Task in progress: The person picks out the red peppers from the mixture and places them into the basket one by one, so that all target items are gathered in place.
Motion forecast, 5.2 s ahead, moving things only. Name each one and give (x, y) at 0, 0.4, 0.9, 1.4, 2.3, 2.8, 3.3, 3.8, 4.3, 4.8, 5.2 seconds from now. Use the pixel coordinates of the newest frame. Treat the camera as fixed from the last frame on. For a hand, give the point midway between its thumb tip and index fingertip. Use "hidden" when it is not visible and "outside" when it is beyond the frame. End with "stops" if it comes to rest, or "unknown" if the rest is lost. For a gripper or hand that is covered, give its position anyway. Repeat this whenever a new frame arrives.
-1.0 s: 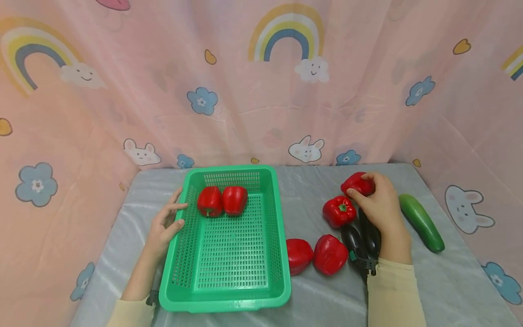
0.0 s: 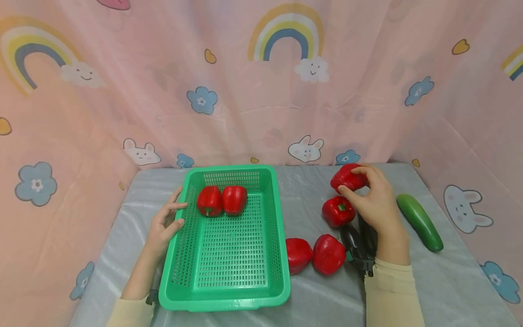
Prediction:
red bell pepper: (348, 178) (340, 178) (328, 179) (311, 183) (279, 176) (254, 177) (231, 183) (215, 188) (207, 197) (205, 207) (203, 213)
right hand: (357, 179) (348, 181) (337, 184) (319, 188) (287, 182) (262, 185) (241, 190) (223, 195) (214, 204) (213, 214) (212, 220)

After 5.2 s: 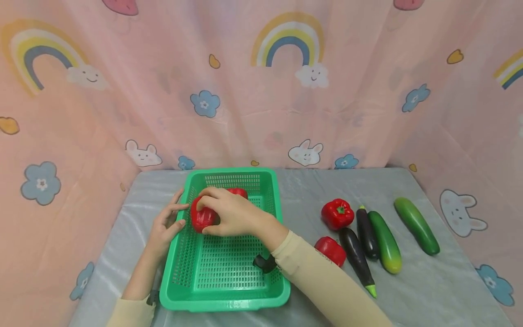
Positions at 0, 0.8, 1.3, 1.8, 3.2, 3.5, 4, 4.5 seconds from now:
red bell pepper: (204, 214) (204, 231) (204, 235) stops
right hand: (213, 221) (213, 235) (213, 240) (213, 241) (215, 237) stops

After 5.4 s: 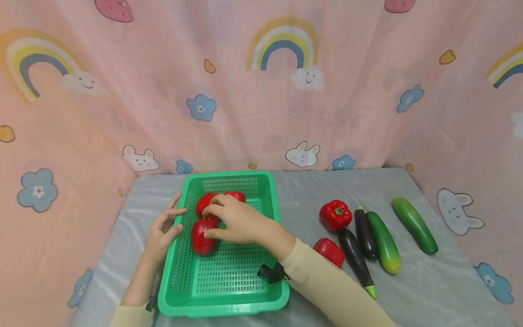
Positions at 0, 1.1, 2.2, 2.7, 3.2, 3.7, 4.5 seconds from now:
right hand: (217, 225) (267, 196) (336, 187) (343, 195) (346, 200) (342, 203) (337, 207)

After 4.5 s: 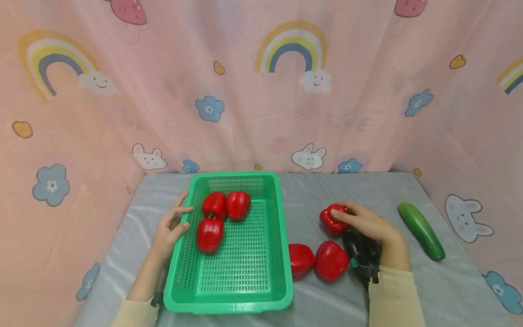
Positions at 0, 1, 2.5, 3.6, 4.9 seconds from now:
red bell pepper: (336, 219) (336, 217) (322, 206) (290, 200) (231, 204)
right hand: (342, 210) (342, 208) (330, 197) (297, 188) (237, 196)

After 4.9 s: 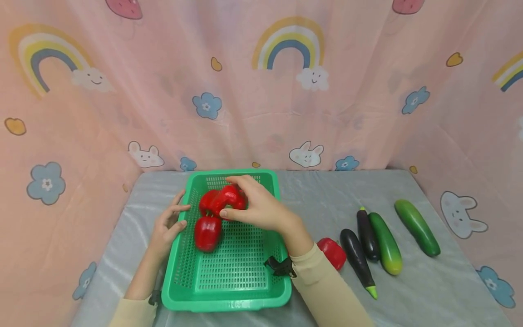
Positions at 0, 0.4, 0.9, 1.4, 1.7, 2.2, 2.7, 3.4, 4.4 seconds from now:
red bell pepper: (230, 202) (226, 210) (230, 220) (231, 222) (233, 225) (234, 231) stops
right hand: (235, 194) (232, 206) (234, 219) (235, 220) (237, 223) (238, 231) stops

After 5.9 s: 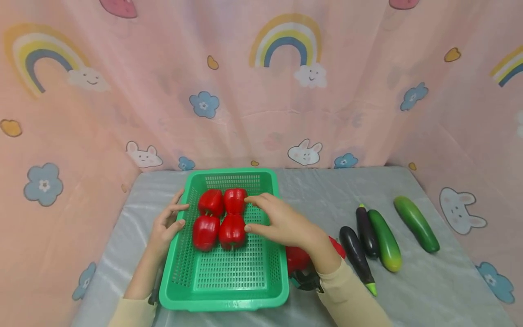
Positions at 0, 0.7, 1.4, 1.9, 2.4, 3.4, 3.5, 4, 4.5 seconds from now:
red bell pepper: (337, 248) (337, 248) (337, 248) (337, 248) (337, 248) (326, 255) stops
right hand: (257, 214) (287, 217) (320, 234) (333, 250) (333, 257) (333, 258) (333, 258) (335, 256) (336, 250)

